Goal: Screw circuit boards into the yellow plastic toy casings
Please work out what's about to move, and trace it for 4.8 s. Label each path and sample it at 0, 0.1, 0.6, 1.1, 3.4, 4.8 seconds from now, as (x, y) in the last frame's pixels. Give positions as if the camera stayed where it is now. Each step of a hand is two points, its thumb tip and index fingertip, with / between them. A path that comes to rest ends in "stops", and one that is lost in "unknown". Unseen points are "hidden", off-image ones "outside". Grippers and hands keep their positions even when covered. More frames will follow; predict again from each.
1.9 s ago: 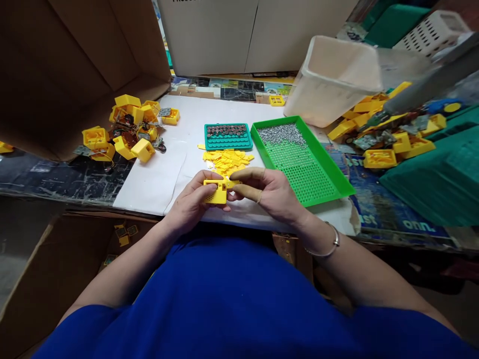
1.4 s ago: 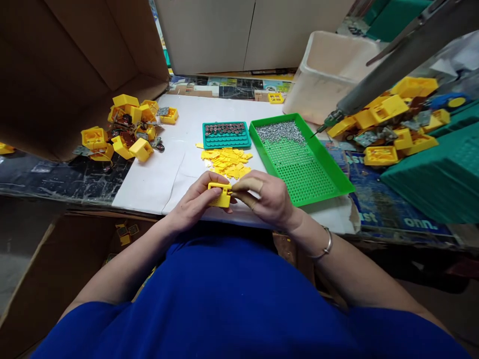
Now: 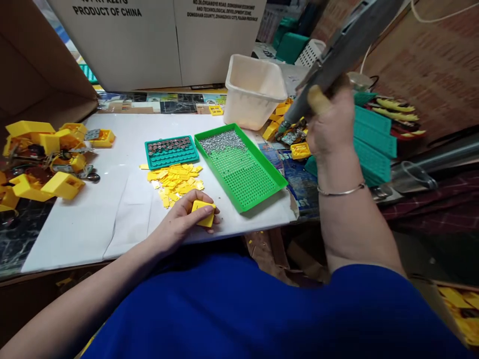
grey electric screwdriver: (328, 64) (332, 60) (309, 93) (307, 92) hidden (287, 131)
yellow toy casing with circuit board: (62, 185) (62, 185) (62, 185) (62, 185) (119, 230) (153, 227)
left hand: (216, 206)/(210, 207) (220, 204)/(214, 206) (220, 202)/(215, 205) (216, 200)/(214, 201) (108, 245)/(109, 240) (150, 239)/(152, 218)

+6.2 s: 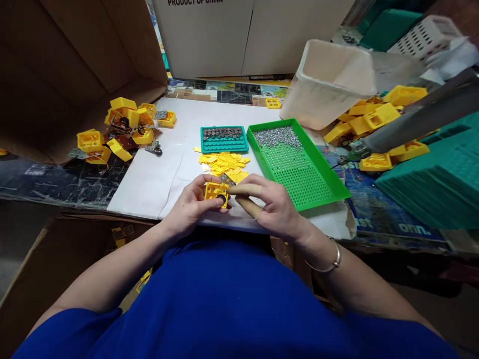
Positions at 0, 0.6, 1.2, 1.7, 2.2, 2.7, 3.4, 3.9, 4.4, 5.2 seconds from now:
grey electric screwdriver: (423, 118) (423, 118) (423, 118) (423, 118) (423, 118) (423, 118) outside (471, 61) (461, 63) (454, 103)
yellow toy casing with circuit board: (216, 194) (217, 207) (219, 193) (220, 191) (223, 195) (226, 197) (261, 197) stops
left hand: (229, 202)/(220, 183) (216, 212)/(222, 191) (227, 199)/(224, 184) (227, 199)/(225, 182) (224, 194)/(231, 184) (230, 198)/(236, 188) (263, 196)/(265, 189) (266, 193)/(267, 188) (267, 193)/(267, 187) (260, 194)/(265, 186)
right hand: (236, 199)/(224, 191) (233, 207)/(222, 188) (233, 204)/(228, 189) (234, 220)/(225, 217) (228, 196)/(222, 194) (226, 195)/(224, 201) (346, 130)/(338, 129) (361, 107)/(344, 114) (357, 106)/(348, 115) (402, 99)/(362, 115)

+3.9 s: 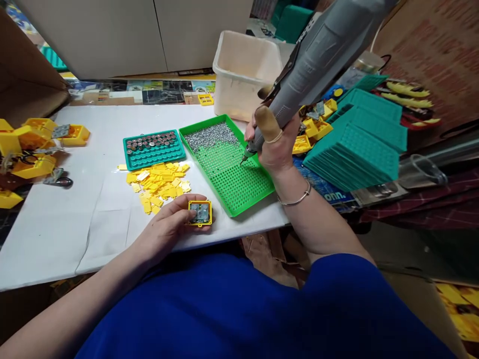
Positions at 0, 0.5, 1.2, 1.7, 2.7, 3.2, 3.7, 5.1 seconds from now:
grey electric screwdriver: (314, 65) (309, 66) (283, 122) hidden (222, 102) stops
yellow toy casing with circuit board: (200, 212) (199, 213) (200, 212) (199, 213) (115, 235) (120, 232) (120, 232) (132, 227)
left hand: (201, 211)/(205, 201) (201, 212)/(205, 202) (198, 212)/(204, 200) (199, 214)/(206, 201) (122, 225)/(134, 210) (108, 222)/(131, 215) (135, 242)/(125, 212) (133, 233)/(135, 212)
right hand: (257, 111)/(252, 116) (253, 111)/(255, 116) (247, 117)/(245, 126) (181, 181)/(201, 182) unknown

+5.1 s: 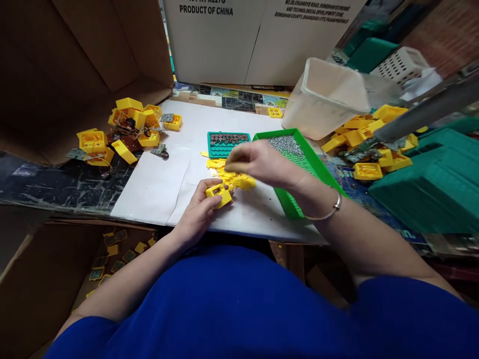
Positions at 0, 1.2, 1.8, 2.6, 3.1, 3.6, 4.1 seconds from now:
grey electric screwdriver: (423, 112) (423, 112) (423, 112) (423, 112) (423, 112) (451, 98) (471, 89)
yellow toy casing with circuit board: (219, 194) (219, 198) (199, 201) (235, 200) (236, 204) (257, 204) (267, 200)
small yellow battery cover: hidden hidden (230, 186) (242, 196) hidden hidden hidden
left hand: (223, 199)/(220, 184) (225, 206)/(222, 191) (203, 195)/(203, 191) (243, 202)/(241, 192) (238, 212)/(246, 201) (275, 204)/(263, 199) (284, 196)/(273, 198)
right hand: (226, 167)/(227, 169) (215, 197)/(227, 185) (234, 193)/(234, 197) (241, 200)/(240, 196) (232, 203)/(235, 197) unknown

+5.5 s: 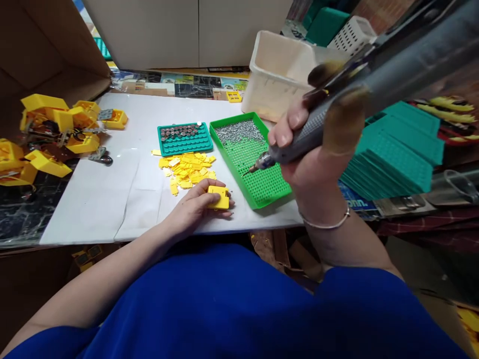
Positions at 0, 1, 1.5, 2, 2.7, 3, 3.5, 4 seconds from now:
grey electric screwdriver: (382, 88) (329, 158) hidden hidden hidden (295, 123) stops
yellow toy casing with circuit board: (48, 164) (48, 164) (51, 171) (108, 203) (104, 236) (133, 223) (145, 223) (147, 223)
left hand: (225, 196)/(223, 188) (221, 204)/(218, 196) (51, 193)/(41, 191) (97, 211)/(82, 198) (90, 256)/(91, 221) (124, 239)/(119, 211) (141, 236)/(138, 217) (144, 239)/(140, 215)

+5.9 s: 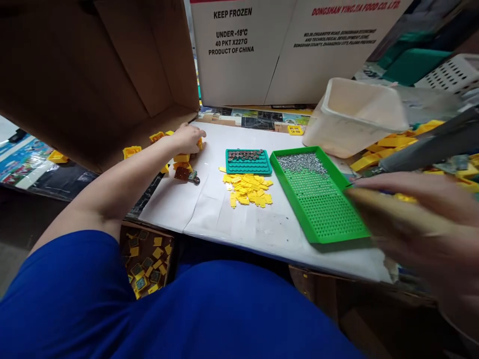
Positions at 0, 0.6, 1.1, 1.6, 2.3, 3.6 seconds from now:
yellow toy casing with circuit board: (199, 143) (186, 102) (192, 203) (198, 209) (224, 227) (240, 214)
left hand: (198, 148)/(204, 137) (202, 111)/(186, 92) (201, 191)/(192, 198) (196, 219)/(205, 204) (232, 234)/(229, 223) (250, 225)/(243, 203)
right hand: (335, 205)/(329, 200) (199, 166)/(194, 136) (225, 207)/(229, 200) (236, 218)/(236, 218) (247, 205)/(243, 208) (257, 218)/(247, 214)

